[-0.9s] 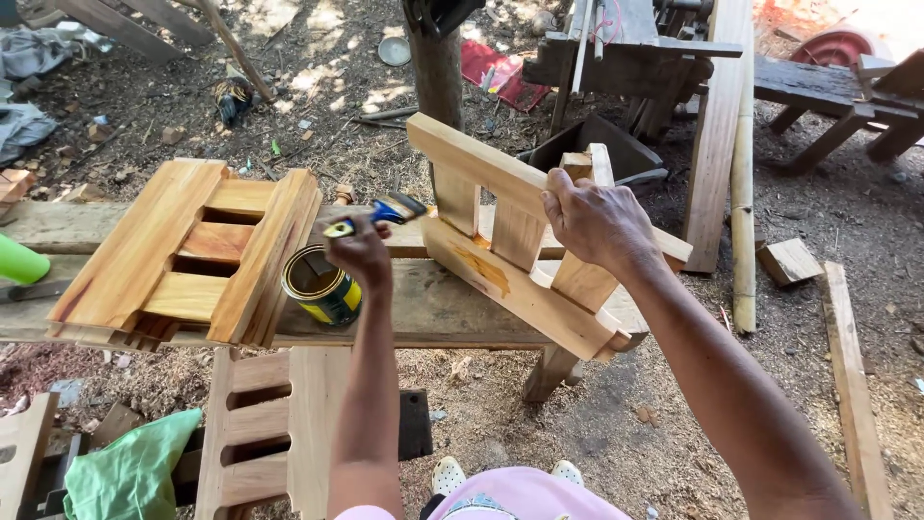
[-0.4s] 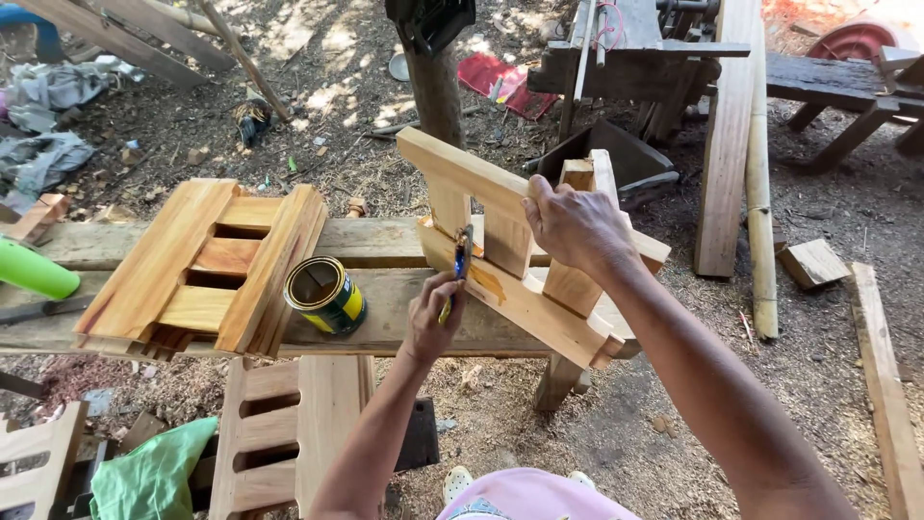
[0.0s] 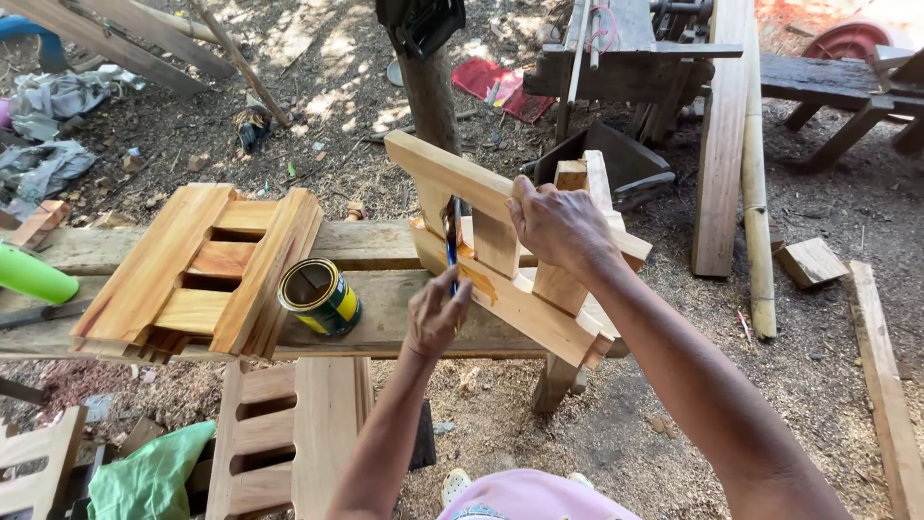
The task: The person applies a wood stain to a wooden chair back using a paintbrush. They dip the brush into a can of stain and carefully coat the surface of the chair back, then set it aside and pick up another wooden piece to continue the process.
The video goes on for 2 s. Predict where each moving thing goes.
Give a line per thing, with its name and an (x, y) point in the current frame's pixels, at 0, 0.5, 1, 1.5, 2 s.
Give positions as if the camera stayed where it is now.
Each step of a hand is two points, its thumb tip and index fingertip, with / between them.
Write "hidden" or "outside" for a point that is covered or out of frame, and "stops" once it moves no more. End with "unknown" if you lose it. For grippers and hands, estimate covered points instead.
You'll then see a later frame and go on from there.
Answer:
left hand: (469, 287)/(468, 277) (471, 276)/(473, 263) (464, 294)/(469, 283) (461, 311)/(468, 302) (446, 304)/(454, 289)

